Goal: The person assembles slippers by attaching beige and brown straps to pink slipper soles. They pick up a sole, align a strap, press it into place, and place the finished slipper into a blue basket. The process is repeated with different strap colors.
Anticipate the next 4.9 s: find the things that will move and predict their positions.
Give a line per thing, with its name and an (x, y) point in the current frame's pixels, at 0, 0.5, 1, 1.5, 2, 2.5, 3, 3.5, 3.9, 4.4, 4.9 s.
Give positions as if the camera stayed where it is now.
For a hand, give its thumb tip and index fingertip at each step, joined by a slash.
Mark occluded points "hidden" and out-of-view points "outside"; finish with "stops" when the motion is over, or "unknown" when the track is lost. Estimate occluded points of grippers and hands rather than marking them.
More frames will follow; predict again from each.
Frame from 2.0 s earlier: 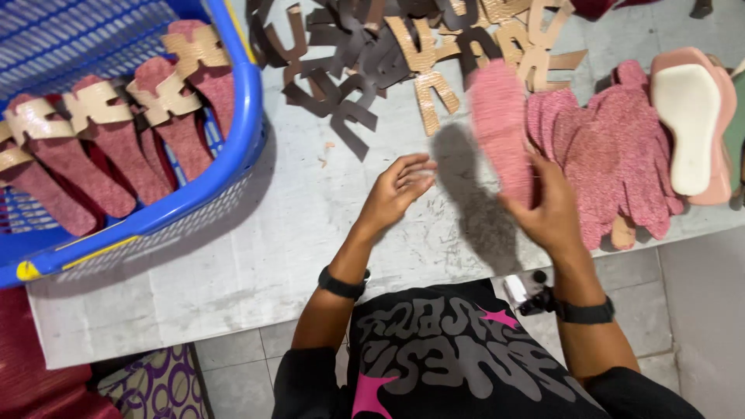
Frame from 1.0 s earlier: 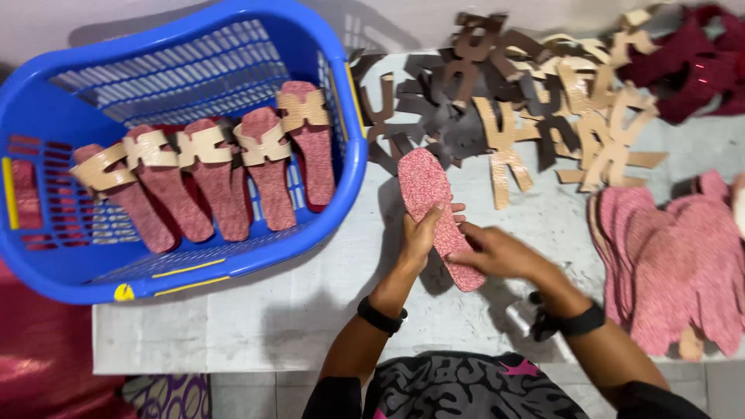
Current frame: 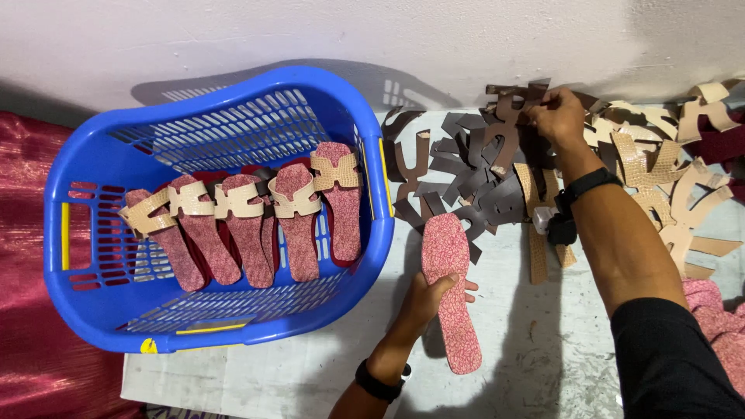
pink patterned slipper sole: (451, 291) (446, 296) (453, 308) (506, 348) outside outside outside outside outside (608, 400) (589, 380)
dark brown H-shaped strap: (512, 121) (515, 121) (618, 175) (619, 352) outside outside outside outside outside (736, 412) (687, 375)
left hand: (453, 276)/(464, 269) (448, 280)/(462, 276) (457, 294)/(469, 287) (522, 351)/(531, 332) (552, 416)/(574, 402) outside outside outside/(660, 418) outside/(657, 405) (623, 398)/(629, 376) (600, 378)/(603, 354)
right hand: (527, 109)/(541, 102) (527, 114)/(535, 114) (630, 157)/(632, 152) (619, 300)/(625, 291) (645, 377)/(647, 362) (656, 404)/(651, 388) (686, 409)/(680, 390) outside outside outside/(711, 331) outside/(611, 381)

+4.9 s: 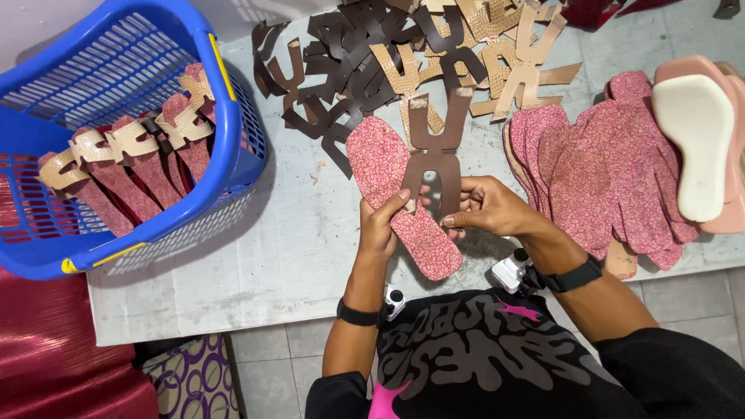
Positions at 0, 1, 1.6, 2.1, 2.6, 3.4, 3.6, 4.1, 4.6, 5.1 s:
pink patterned slipper sole: (402, 198) (409, 218) (409, 220) (412, 211) (413, 208) (427, 222) (425, 227) (426, 233) (431, 229) (435, 215)
dark brown H-shaped strap: (434, 155) (455, 171) (462, 180) (465, 167) (470, 155) (422, 185) (424, 188) (425, 193) (436, 195) (443, 186)
left hand: (405, 192)/(412, 176) (410, 204)/(426, 191) (413, 207)/(427, 196) (426, 205)/(427, 192) (419, 198)/(425, 187) (417, 202)/(421, 189) (423, 212)/(430, 202) (411, 202)/(420, 186) (426, 205)/(430, 189) (383, 208)/(372, 213)
right hand: (448, 222)/(431, 200) (454, 174)/(487, 110) (472, 187)/(462, 163) (479, 170)/(454, 137) (472, 152)/(450, 147) (426, 206)/(406, 180) (427, 210)/(414, 183) (425, 225)/(418, 182) (445, 190)/(454, 139) (455, 187)/(459, 175)

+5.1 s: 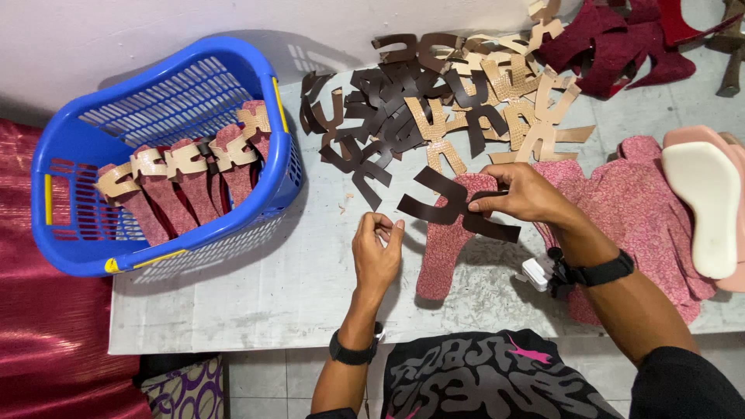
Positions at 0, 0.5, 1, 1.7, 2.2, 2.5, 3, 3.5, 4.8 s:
pink patterned slipper sole: (452, 233) (438, 252) (405, 263) (341, 262) (316, 253) (319, 249) (332, 251) (347, 259) (354, 274)
dark brown H-shaped strap: (461, 207) (444, 229) (412, 245) (336, 256) (316, 264) (318, 261) (332, 258) (352, 256) (365, 258)
left hand: (405, 222)/(394, 227) (423, 229)/(414, 203) (398, 240)/(394, 220) (328, 249)/(324, 237) (311, 252)/(304, 243) (315, 246)/(308, 238) (321, 247)/(315, 236) (337, 245)/(336, 228) (351, 247)/(356, 236)
right hand: (472, 209)/(476, 199) (455, 230)/(452, 213) (418, 245)/(416, 228) (346, 232)/(359, 201) (330, 245)/(338, 219) (333, 236)/(330, 222) (355, 232)/(356, 224) (362, 225)/(363, 226) (372, 246)/(375, 244)

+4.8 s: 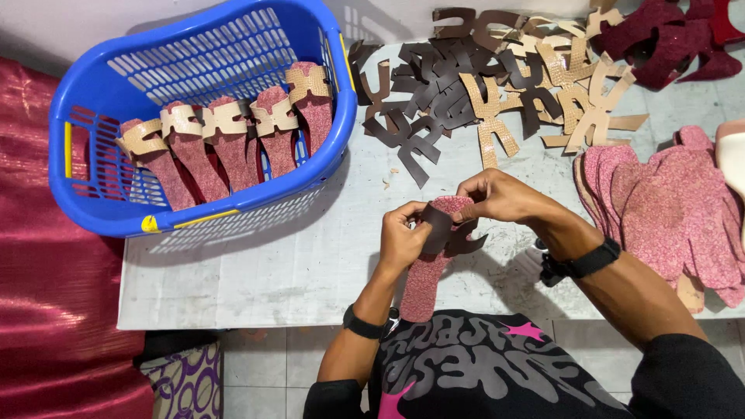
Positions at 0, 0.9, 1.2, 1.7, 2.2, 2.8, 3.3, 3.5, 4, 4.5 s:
dark brown H-shaped strap: (446, 234) (447, 241) (445, 241) (448, 239) (454, 228) (456, 226) (455, 225) (453, 225) stops
left hand: (429, 222)/(436, 210) (439, 229)/(441, 215) (435, 230)/(438, 220) (438, 229)/(432, 213) (425, 220)/(424, 196) (428, 226)/(430, 212) (429, 230)/(430, 217) stops
right hand: (456, 221)/(458, 219) (459, 233)/(471, 225) (458, 237)/(460, 226) (458, 235)/(463, 228) (479, 224)/(483, 223) (474, 223)/(480, 219) (473, 222)/(476, 219) (472, 220)/(475, 219) (472, 217)/(476, 214) (474, 214)/(477, 213)

